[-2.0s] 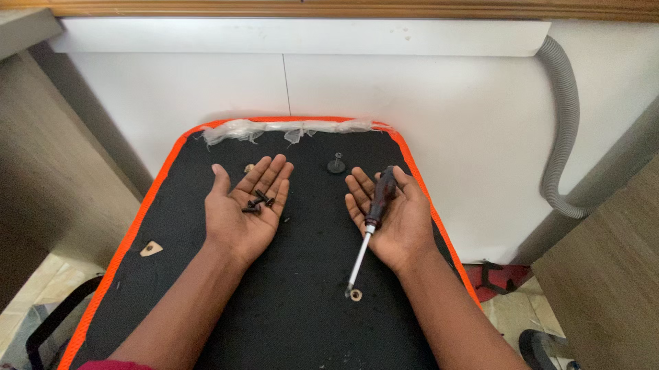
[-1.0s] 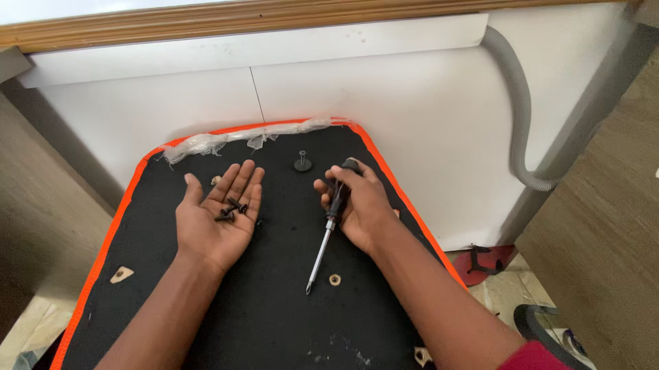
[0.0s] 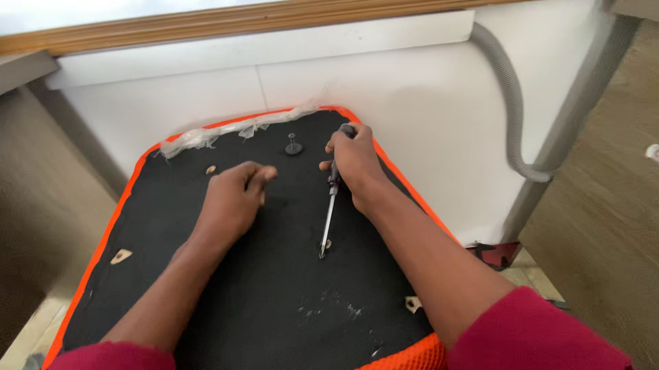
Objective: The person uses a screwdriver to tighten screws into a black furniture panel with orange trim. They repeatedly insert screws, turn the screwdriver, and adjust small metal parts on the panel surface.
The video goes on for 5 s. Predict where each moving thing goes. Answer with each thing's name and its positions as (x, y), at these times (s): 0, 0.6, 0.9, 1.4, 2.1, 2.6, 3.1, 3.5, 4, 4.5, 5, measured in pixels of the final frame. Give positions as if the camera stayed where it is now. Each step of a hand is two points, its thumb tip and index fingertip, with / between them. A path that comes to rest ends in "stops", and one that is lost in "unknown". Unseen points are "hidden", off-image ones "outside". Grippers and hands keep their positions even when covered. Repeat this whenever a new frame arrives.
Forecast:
black and red handled screwdriver: (335, 183) (319, 222) (318, 227) (322, 241) (329, 231) (333, 230) (339, 216) (331, 210) (347, 149) (343, 164) (302, 208)
screw with round black washer: (293, 145) (293, 145) (293, 145) (302, 142) (304, 150) (302, 151) (305, 158) (311, 168) (305, 161) stops
left hand: (271, 172)/(267, 181) (296, 164)/(282, 151) (304, 154)/(286, 152) (302, 157)/(293, 156) (307, 162)/(297, 160) (307, 162)/(296, 159) (305, 153)/(297, 160) (311, 160)/(304, 165) (288, 150)/(294, 151) (299, 155)/(297, 155) (270, 145)/(279, 145)
right hand: (333, 143)/(344, 131) (304, 187)/(311, 170) (302, 190)/(311, 173) (305, 202)/(309, 185) (318, 186)/(322, 171) (323, 194)/(340, 182) (336, 167)/(342, 164) (338, 153)/(350, 143) (375, 115)/(401, 97) (371, 126)/(394, 114) (321, 165)/(338, 168)

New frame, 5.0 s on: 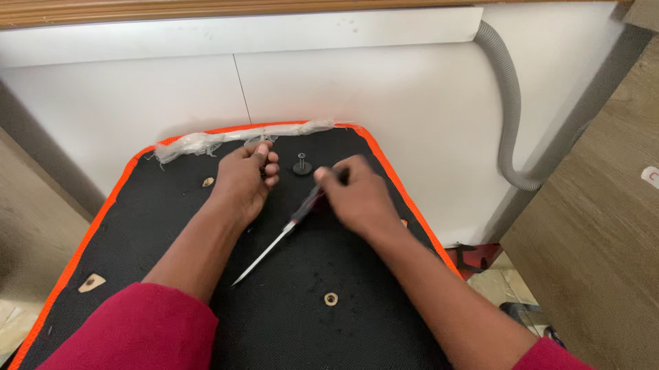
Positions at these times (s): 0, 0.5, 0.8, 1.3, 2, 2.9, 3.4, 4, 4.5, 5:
black and red handled screwdriver: (300, 215) (272, 237) (272, 237) (282, 224) (348, 94) (333, 101) (325, 99) (318, 90) (318, 94) (324, 80)
left hand: (263, 145)/(273, 144) (273, 158)/(289, 148) (258, 158)/(270, 151) (302, 148)/(292, 150) (300, 155)/(293, 159) (293, 155)/(293, 148) (298, 153)/(294, 148) (301, 149)/(298, 144) stops
right hand: (320, 169)/(338, 171) (282, 181)/(281, 173) (289, 182)/(301, 164) (298, 168)/(309, 178) (383, 43)/(401, 29) (346, 66)/(368, 40) (336, 61)/(355, 30) (320, 62)/(334, 27) (321, 73)/(337, 35) (315, 77)/(334, 20)

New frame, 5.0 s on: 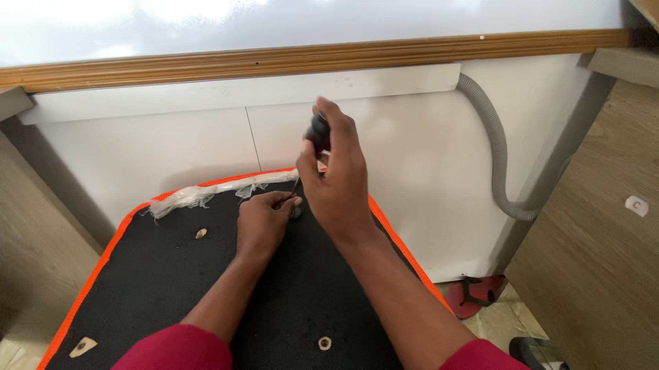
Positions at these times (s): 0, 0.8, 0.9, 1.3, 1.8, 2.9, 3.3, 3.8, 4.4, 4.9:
black and red handled screwdriver: (312, 147) (298, 153) (300, 148) (303, 146) (305, 140) (308, 146) (304, 153) (311, 157) (301, 155) (298, 154)
right hand: (305, 140)/(319, 97) (293, 146)/(300, 100) (293, 148)/(302, 100) (292, 141)/(308, 98) (297, 132)/(307, 90) (304, 148)/(316, 98) (301, 154)/(314, 102) (313, 156)/(334, 108) (299, 163)/(307, 107) (294, 158)/(301, 109)

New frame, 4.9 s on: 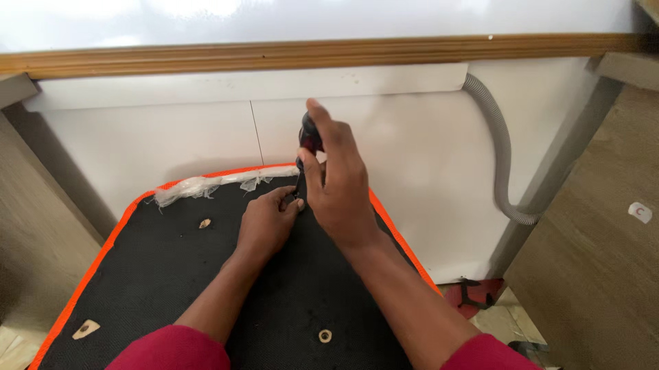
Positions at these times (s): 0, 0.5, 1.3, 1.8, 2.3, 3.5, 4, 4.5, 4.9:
right hand: (302, 151)/(312, 101) (295, 150)/(313, 106) (308, 148)/(322, 105) (308, 145)/(324, 104) (296, 145)/(310, 103) (309, 146)/(326, 101) (298, 149)/(310, 103) (306, 144)/(315, 97) (304, 148)/(318, 102)

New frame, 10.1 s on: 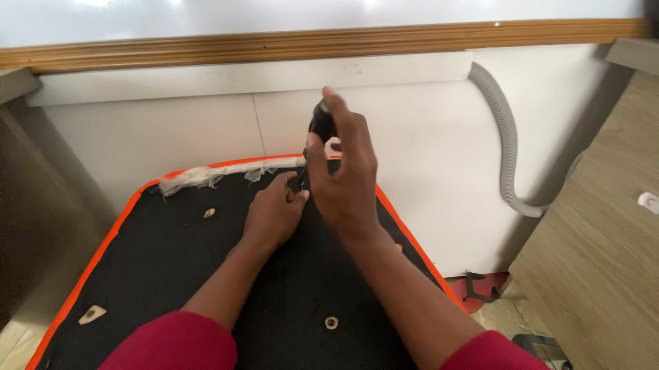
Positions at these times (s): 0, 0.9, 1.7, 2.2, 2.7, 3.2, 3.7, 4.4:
black and red handled screwdriver: (316, 136) (318, 135) (313, 134) (329, 148) (328, 141) (314, 140) (315, 139) (320, 144)
left hand: (305, 196)/(291, 176) (304, 199)/(293, 181) (301, 200)/(292, 185) (303, 201)/(296, 185) (302, 216)/(291, 197) (299, 207)/(296, 199) (304, 210)/(294, 193) (306, 206)/(297, 185)
right hand: (311, 139)/(325, 91) (310, 132)/(327, 87) (299, 127)/(318, 86) (328, 133)/(354, 102) (326, 132)/(347, 98) (309, 137)/(323, 94) (312, 137)/(320, 91) (312, 144)/(319, 91)

